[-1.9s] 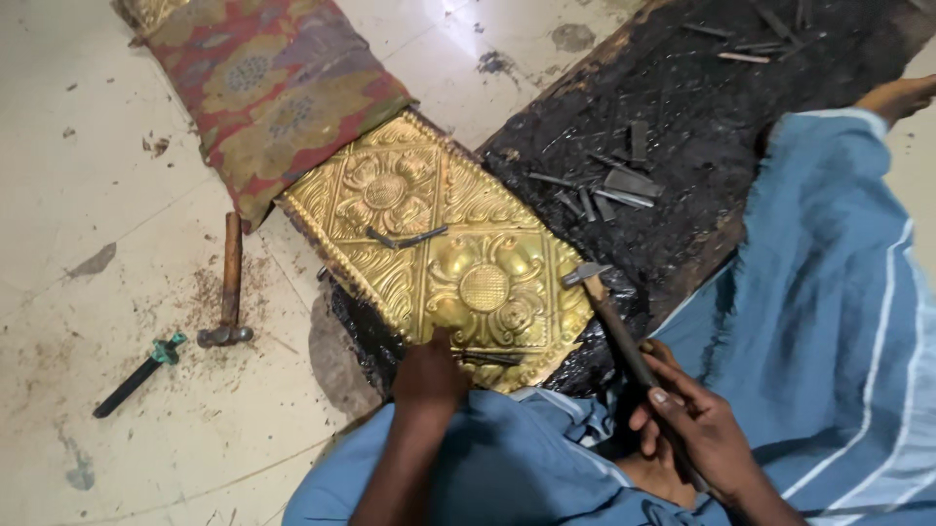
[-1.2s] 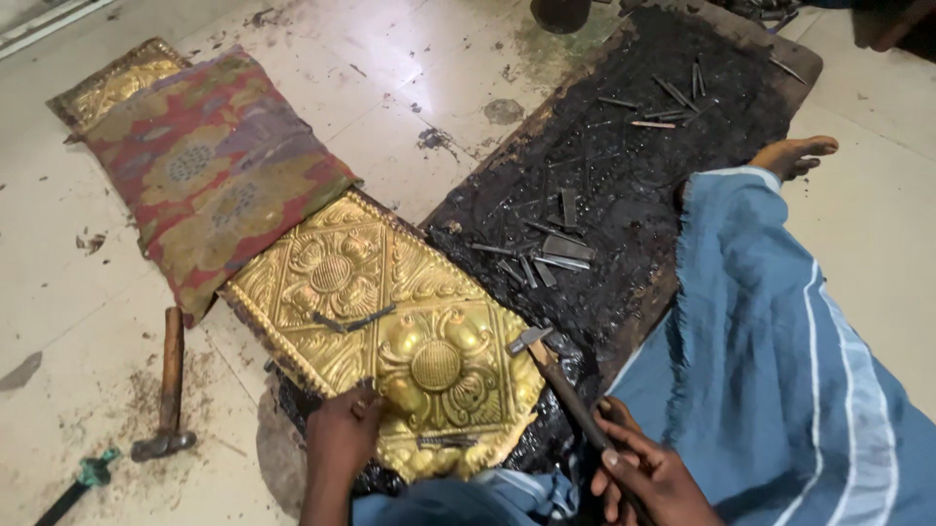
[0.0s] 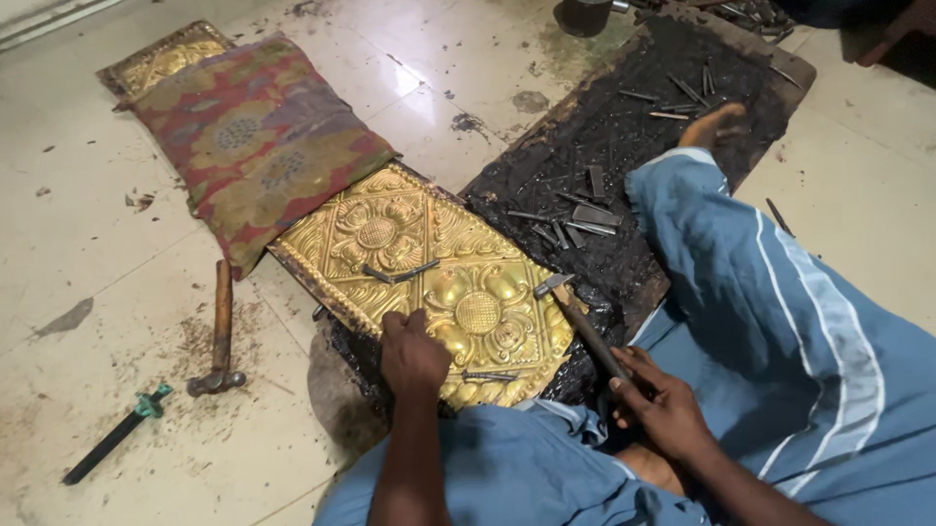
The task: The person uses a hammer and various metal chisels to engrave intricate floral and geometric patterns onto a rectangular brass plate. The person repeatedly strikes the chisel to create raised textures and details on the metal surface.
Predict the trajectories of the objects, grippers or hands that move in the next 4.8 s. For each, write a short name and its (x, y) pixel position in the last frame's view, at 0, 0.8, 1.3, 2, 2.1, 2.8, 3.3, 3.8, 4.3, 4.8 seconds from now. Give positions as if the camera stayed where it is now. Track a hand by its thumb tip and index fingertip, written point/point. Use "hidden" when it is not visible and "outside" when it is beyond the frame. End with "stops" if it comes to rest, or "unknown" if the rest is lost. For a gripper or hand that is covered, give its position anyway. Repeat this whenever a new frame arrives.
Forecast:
cross-peen hammer with long dark handle: (595, 343) (587, 333) (587, 333) (587, 333) (587, 333) (588, 315) (526, 293) (519, 300) (513, 304) (507, 299)
slim steel chisel: hidden hidden (580, 217) (446, 295) (429, 297) (434, 280) (453, 284) (459, 285) (456, 289) (452, 292)
left hand: (429, 341)/(422, 314) (360, 299)/(350, 286) (364, 300)/(358, 289) (446, 290)/(454, 287) (423, 289)/(429, 290) (440, 285)/(437, 283) (456, 286)/(454, 288) (457, 295)/(456, 287) stops
right hand: (617, 387)/(613, 355) (608, 236)/(607, 216) (586, 234)/(584, 220) (459, 313)/(453, 305) (487, 310)/(487, 296) (606, 356)/(601, 354) (549, 332)/(545, 294) (556, 347)/(545, 311) (551, 349)/(540, 312) (544, 345)/(532, 306)

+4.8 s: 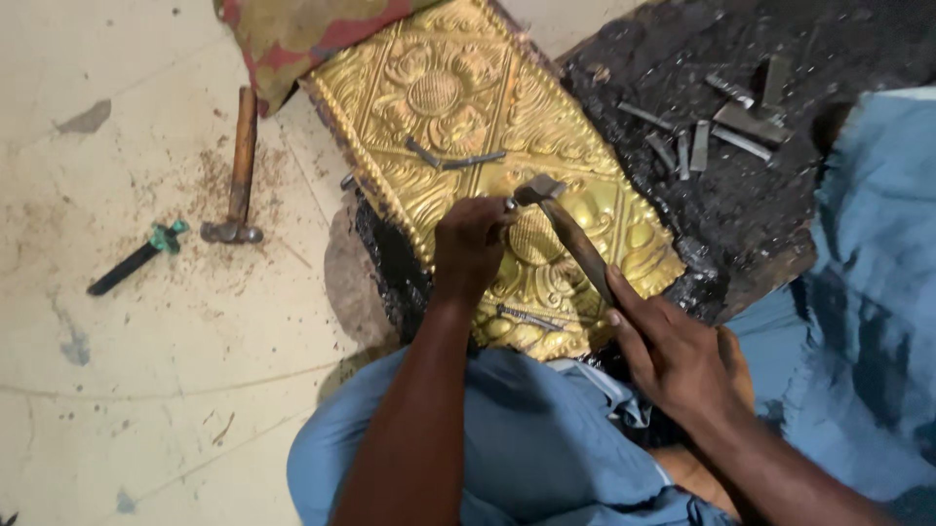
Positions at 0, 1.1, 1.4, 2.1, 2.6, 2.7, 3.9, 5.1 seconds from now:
cross-peen hammer with long dark handle: (586, 256) (576, 246) (582, 255) (620, 228) (601, 242) (606, 241) (563, 235) (550, 226)
slim steel chisel: (509, 207) (507, 200) (498, 206) (500, 202) (503, 208) (505, 203) (481, 201) (483, 203)
left hand: (509, 213)/(509, 206) (510, 208)/(499, 208) (499, 207)/(502, 201) (507, 206)/(506, 204) (511, 207)/(498, 209) (500, 211)/(500, 213) (489, 192)/(489, 196) (497, 199)/(493, 202)
right hand: (619, 324)/(621, 272) (612, 319)/(606, 269) (619, 319)/(619, 268) (648, 286)/(650, 240) (630, 294)/(625, 250) (639, 290)/(634, 254) (614, 293)/(600, 242) (621, 290)/(587, 236)

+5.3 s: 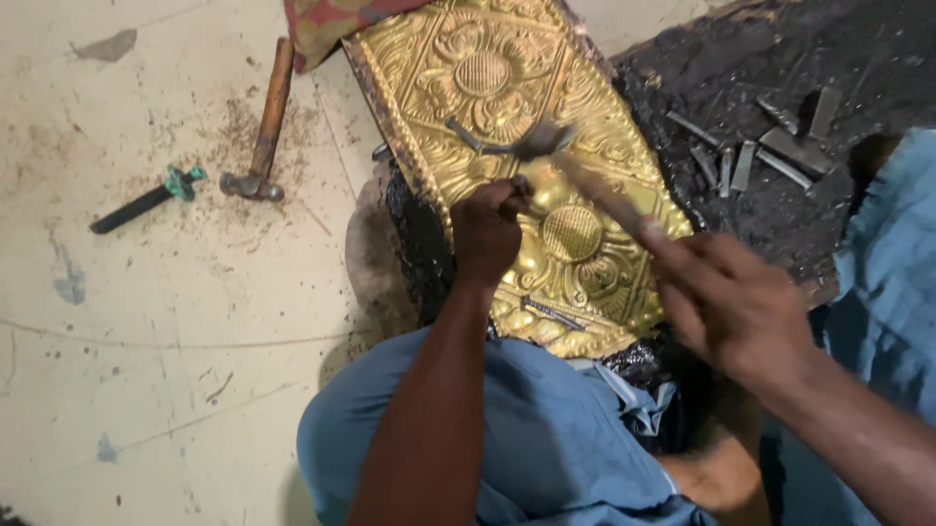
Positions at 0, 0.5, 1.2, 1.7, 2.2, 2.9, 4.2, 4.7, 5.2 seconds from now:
cross-peen hammer with long dark handle: (619, 209) (614, 206) (596, 202) (667, 231) (663, 220) (584, 190) (587, 164) (567, 177) (564, 182)
slim steel chisel: (519, 187) (516, 182) (509, 186) (494, 175) (498, 170) (508, 179) (506, 176) (501, 182) (496, 180)
left hand: (514, 195)/(520, 196) (512, 200)/(516, 191) (514, 182)/(522, 179) (493, 174)/(502, 175) (511, 182)/(517, 179) (510, 179)/(518, 192) (501, 191)/(507, 192) (503, 184)/(510, 188) (503, 184)/(512, 182)
right hand: (657, 277)/(642, 225) (655, 268)/(645, 221) (645, 273)/(637, 215) (701, 301)/(710, 251) (695, 294)/(702, 240) (637, 261)/(612, 200) (638, 239)/(622, 183) (621, 250)/(603, 191) (619, 262)/(599, 204)

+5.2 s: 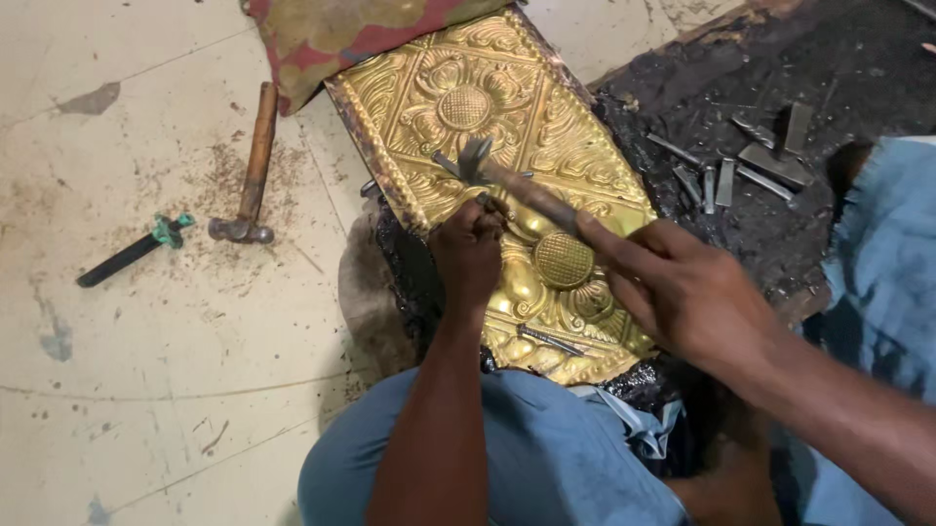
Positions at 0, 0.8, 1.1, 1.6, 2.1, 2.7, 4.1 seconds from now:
cross-peen hammer with long dark handle: (553, 206) (609, 187) (581, 173) (535, 144) (534, 198) (525, 198) (658, 195)
slim steel chisel: (486, 205) (478, 188) (482, 185) (481, 183) (482, 190) (479, 199) (483, 177)
left hand: (492, 208)/(502, 205) (490, 196)/(496, 188) (490, 199)/(501, 196) (492, 198)/(499, 194) (491, 201)/(498, 197) (486, 204)/(497, 200) (495, 186)/(497, 188)
right hand: (610, 281)/(588, 226) (643, 278)/(645, 191) (636, 268)/(621, 185) (586, 225)/(559, 159) (604, 252)/(567, 189) (606, 273)/(567, 210) (685, 282)/(703, 222)

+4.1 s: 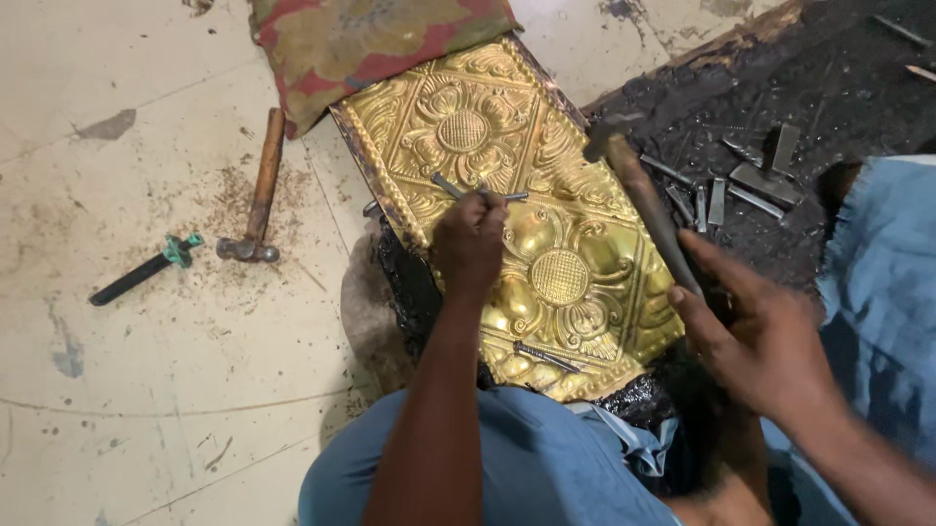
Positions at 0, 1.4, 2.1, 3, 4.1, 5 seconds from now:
cross-peen hammer with long dark handle: (654, 216) (591, 133) (589, 130) (659, 207) (665, 229) (654, 216)
slim steel chisel: (484, 197) (503, 190) (502, 188) (446, 171) (548, 183) (554, 191)
left hand: (496, 206)/(498, 208) (502, 208)/(510, 205) (503, 210)/(507, 211) (462, 181)/(465, 180) (548, 192)/(546, 188) (546, 198)/(544, 197)
right hand: (681, 301)/(698, 242) (628, 212)/(617, 160) (625, 203)/(611, 151) (690, 281)/(688, 225) (691, 310)/(703, 252) (693, 305)/(707, 249)

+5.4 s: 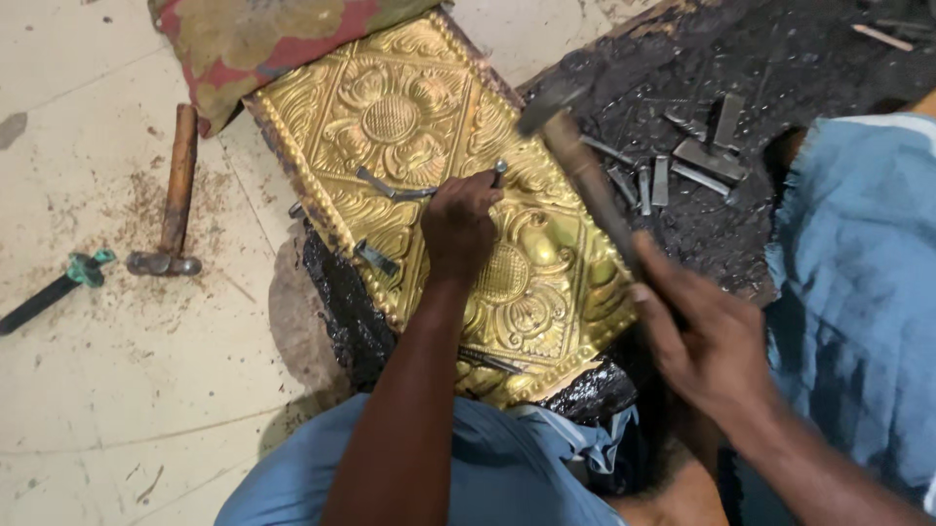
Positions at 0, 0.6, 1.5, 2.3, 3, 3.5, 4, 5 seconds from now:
cross-peen hammer with long dark handle: (600, 202) (631, 200) (638, 205) (641, 213) (612, 227) (598, 237) (587, 242) (610, 242)
slim steel chisel: (497, 175) (505, 166) (512, 171) (516, 174) (509, 192) (508, 196) (508, 195) (506, 189)
left hand: (492, 182)/(494, 179) (486, 184)/(499, 183) (494, 187)/(497, 187) (494, 191)/(499, 195) (502, 196)/(504, 194) (503, 195)/(504, 199) (502, 199)/(507, 196) (491, 195)/(497, 185)
right hand: (640, 293)/(649, 237) (649, 291)/(663, 239) (648, 301)/(660, 251) (650, 310)/(663, 259) (645, 315)/(657, 263) (640, 328)/(647, 275) (635, 333)/(640, 282) (619, 317)/(640, 266)

